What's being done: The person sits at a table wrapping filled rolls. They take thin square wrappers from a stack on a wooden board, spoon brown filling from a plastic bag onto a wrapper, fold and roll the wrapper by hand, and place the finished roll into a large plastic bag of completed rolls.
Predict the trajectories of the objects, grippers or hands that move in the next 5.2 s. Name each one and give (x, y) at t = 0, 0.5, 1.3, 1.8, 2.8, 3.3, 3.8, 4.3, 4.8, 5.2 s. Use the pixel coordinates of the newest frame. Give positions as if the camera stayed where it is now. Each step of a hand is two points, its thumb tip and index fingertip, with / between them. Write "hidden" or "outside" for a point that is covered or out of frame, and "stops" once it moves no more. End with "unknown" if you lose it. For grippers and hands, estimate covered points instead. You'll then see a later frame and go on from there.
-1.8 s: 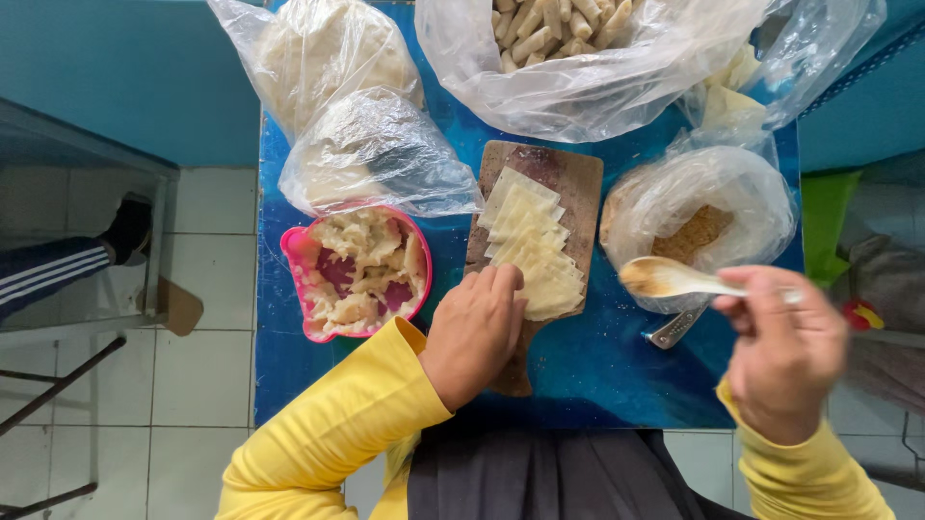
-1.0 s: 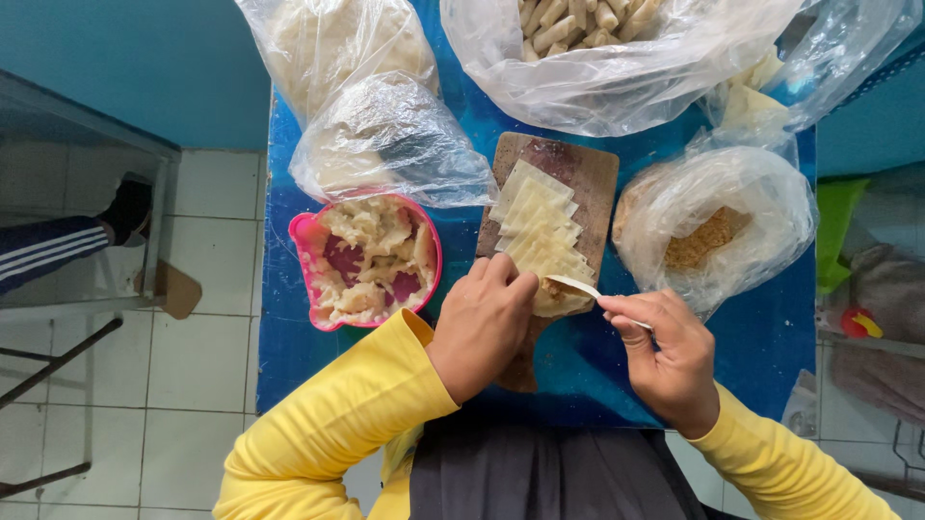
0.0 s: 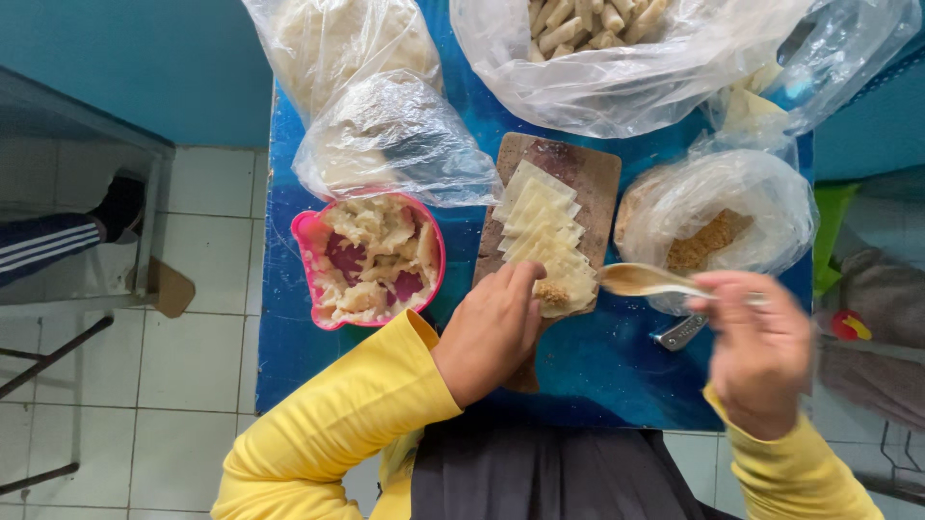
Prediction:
cream plastic spoon: (672, 285) (729, 238) (700, 282) stops
thin pale spring roll wrapper: (564, 287) (521, 276) (438, 342) (468, 328) (492, 325) (497, 323) (497, 324) (498, 327) (504, 327) (510, 328)
left hand: (537, 303)/(540, 272) (481, 357)/(491, 283) (414, 369)/(410, 330) (445, 347)/(433, 330) (470, 345)/(460, 324) (473, 343)/(461, 327) (473, 345)/(462, 330) (481, 346)/(470, 331) stops
right hand: (732, 289)/(714, 282) (602, 260)/(626, 220) (354, 322)/(326, 319) (517, 331)/(451, 303) (522, 317)/(467, 296) (529, 304)/(483, 287) (536, 301)/(477, 284) (526, 307)/(477, 282) (549, 302)/(513, 278) (554, 304)/(512, 283)

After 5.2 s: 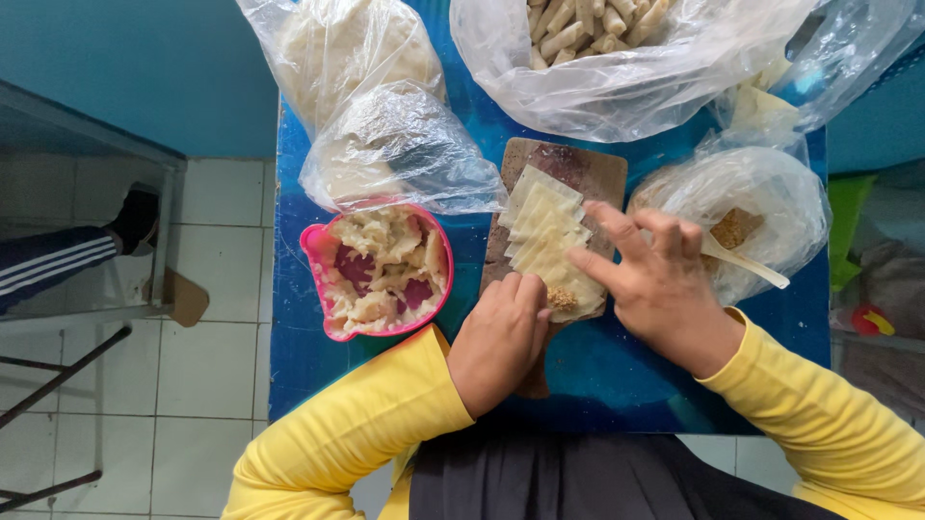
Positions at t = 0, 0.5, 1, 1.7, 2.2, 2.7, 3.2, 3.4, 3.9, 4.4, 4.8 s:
thin pale spring roll wrapper: (571, 295) (575, 291) (583, 292) (582, 290) (581, 293) (590, 283) stops
left hand: (549, 313)/(538, 301) (554, 309)/(543, 297) (569, 299)/(560, 280) (569, 295)/(573, 277) (557, 321)/(568, 297) (584, 303)/(571, 294) (584, 307)/(583, 290) (587, 298)/(583, 286) (583, 288)/(578, 272) (576, 309)/(580, 293) (599, 308)/(581, 287)
right hand: (610, 272)/(572, 253) (615, 309)/(617, 289) (606, 310)/(616, 297) (595, 300)/(602, 279) (599, 326)/(593, 289) (603, 299)/(602, 287) (609, 291)/(613, 287) (610, 293)/(614, 288) (609, 288)/(626, 280) (608, 308)/(603, 288) (609, 298)/(605, 287)

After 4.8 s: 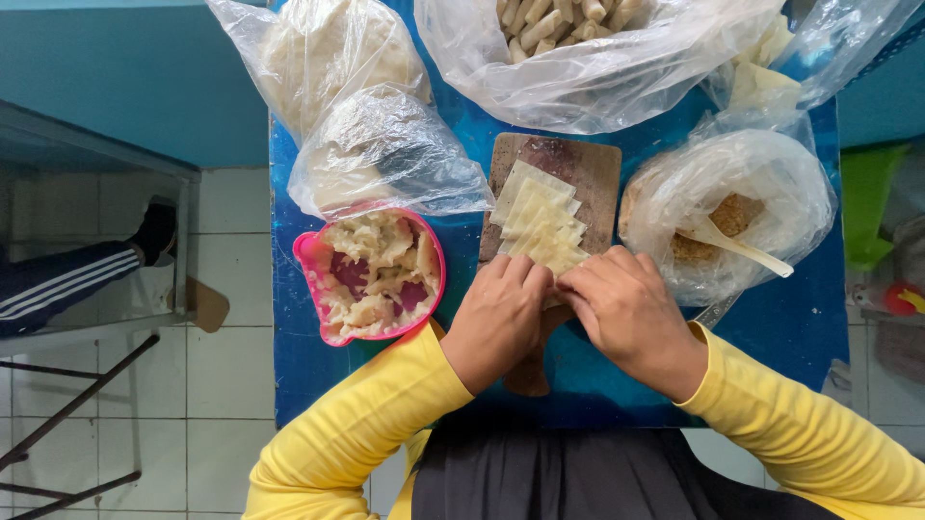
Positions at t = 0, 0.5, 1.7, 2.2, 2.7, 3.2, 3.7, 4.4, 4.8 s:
cream plastic spoon: (736, 247) (736, 247) (736, 247) (736, 247) (736, 247) (736, 247) (780, 240) (785, 230) (823, 245)
thin pale spring roll wrapper: (555, 283) (559, 276) (560, 271) (549, 267) (662, 222) hidden hidden hidden hidden
left hand: (562, 308)/(544, 289) (535, 290)/(547, 279) (536, 297)/(545, 275) (538, 292)/(531, 273) (544, 305)/(531, 290) (562, 300)/(558, 239) (590, 307)/(600, 245) (614, 317)/(598, 307) (612, 325)/(587, 317)
right hand: (568, 300)/(563, 288) (573, 280)/(578, 274) (580, 279)/(566, 265) (584, 285)/(561, 260) (689, 241)/(709, 241) (851, 222)/(872, 220) (848, 280)/(868, 258) (850, 241)/(834, 227) outside/(894, 247)

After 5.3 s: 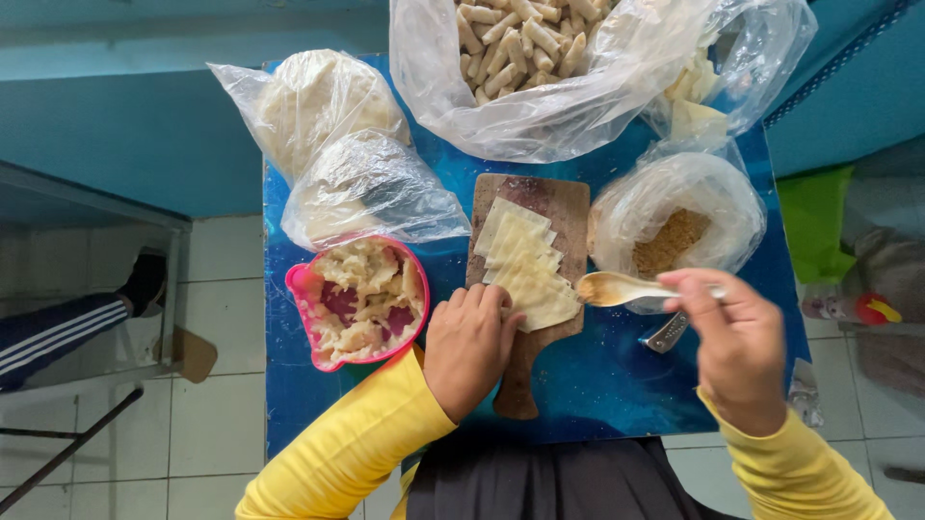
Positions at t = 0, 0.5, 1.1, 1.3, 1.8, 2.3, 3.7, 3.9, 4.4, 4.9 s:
cream plastic spoon: (647, 290) (570, 316) (704, 262) (694, 252) (694, 259) stops
left hand: (521, 317)/(506, 309) (518, 313)/(504, 312) (520, 314)/(513, 290) (527, 314)/(518, 287) (530, 308)/(534, 292) (535, 323)/(533, 310) (525, 318)/(527, 313) (537, 321)/(526, 315) (536, 307)/(526, 308) (528, 312)/(534, 299)
right hand: (691, 284)/(672, 280) (588, 341)/(573, 328) (704, 278)/(726, 264) (669, 288)/(709, 256) (569, 312)/(573, 300) (568, 305)/(568, 292) (549, 329)/(551, 307) (549, 312)/(554, 306) (558, 307)/(543, 297) (556, 301)/(549, 294)

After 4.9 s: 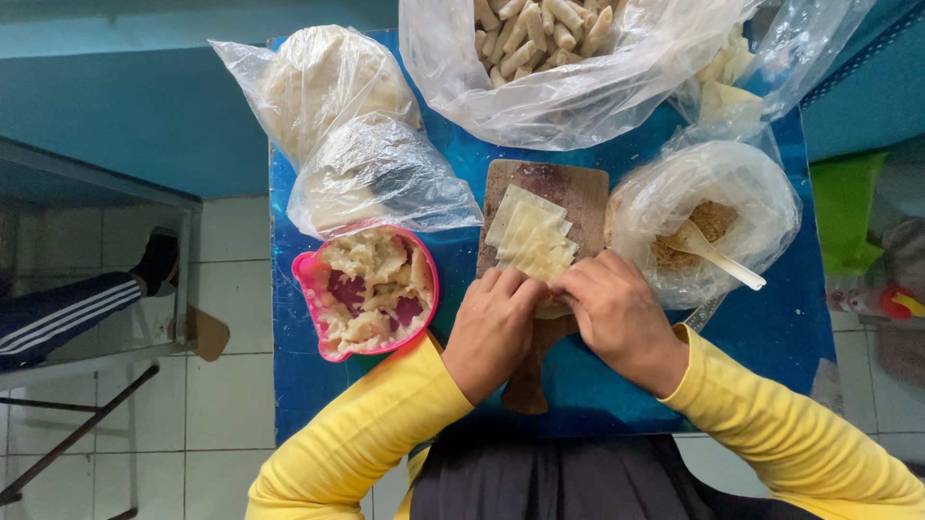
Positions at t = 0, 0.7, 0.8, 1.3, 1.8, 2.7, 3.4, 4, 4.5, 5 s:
cream plastic spoon: (714, 256) (714, 256) (714, 256) (714, 256) (714, 256) (714, 256) (714, 256) (714, 256) (750, 281) (764, 274)
thin pale spring roll wrapper: (551, 290) (547, 288) (549, 284) (545, 286) (543, 287) (538, 280) (536, 274) (545, 323) (699, 212) hidden
left hand: (536, 307)/(542, 295) (533, 295)/(535, 287) (526, 306)/(543, 289) (527, 310)/(532, 295) (527, 309)/(533, 297) (521, 306)/(529, 288) (527, 304)/(518, 273) (577, 329)/(566, 303) (648, 239)/(671, 224) (592, 318)/(587, 309)
right hand: (565, 296)/(558, 289) (566, 290)/(561, 281) (564, 290)/(556, 282) (561, 301)/(554, 292) (557, 294)/(550, 285) (562, 289)/(542, 273) (558, 278)/(547, 246) (706, 292)/(731, 280) (753, 311)/(784, 274) (800, 278)/(782, 266)

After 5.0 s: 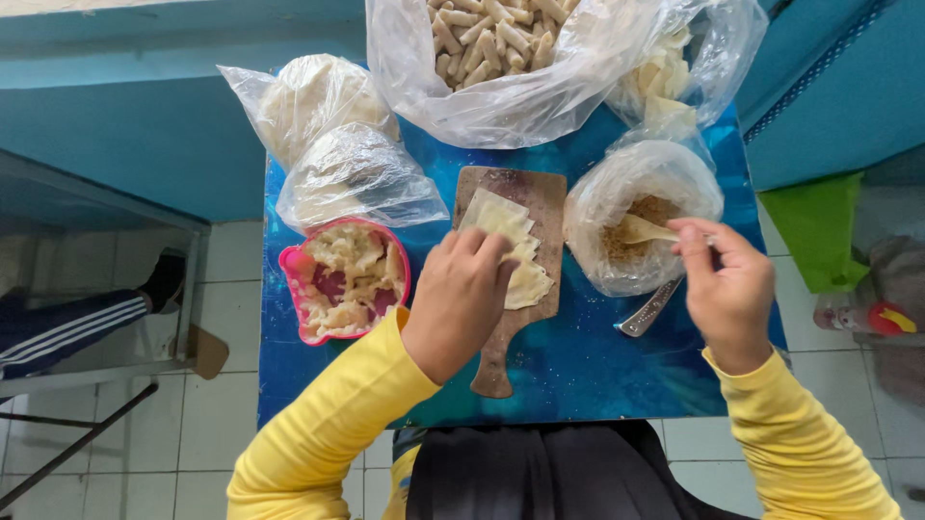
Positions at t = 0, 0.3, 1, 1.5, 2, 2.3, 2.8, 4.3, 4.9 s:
cream plastic spoon: (666, 234) (686, 239) (527, 264) (516, 275) (635, 226) (619, 232) stops
left hand: (511, 263)/(504, 254) (487, 287)/(471, 282) (462, 287)/(454, 277) (465, 280)/(457, 275) (469, 275)/(464, 254) (474, 273)/(466, 249) (469, 269)/(462, 245) (486, 288)/(495, 260) (489, 292)/(499, 264)
right hand: (686, 229)/(676, 223) (735, 230)/(716, 232) (541, 271)/(537, 264) (528, 298)/(518, 286) (625, 257)/(628, 224) (534, 283)/(507, 262) (498, 271)/(485, 259) (516, 283)/(505, 258) (516, 284)/(511, 260)

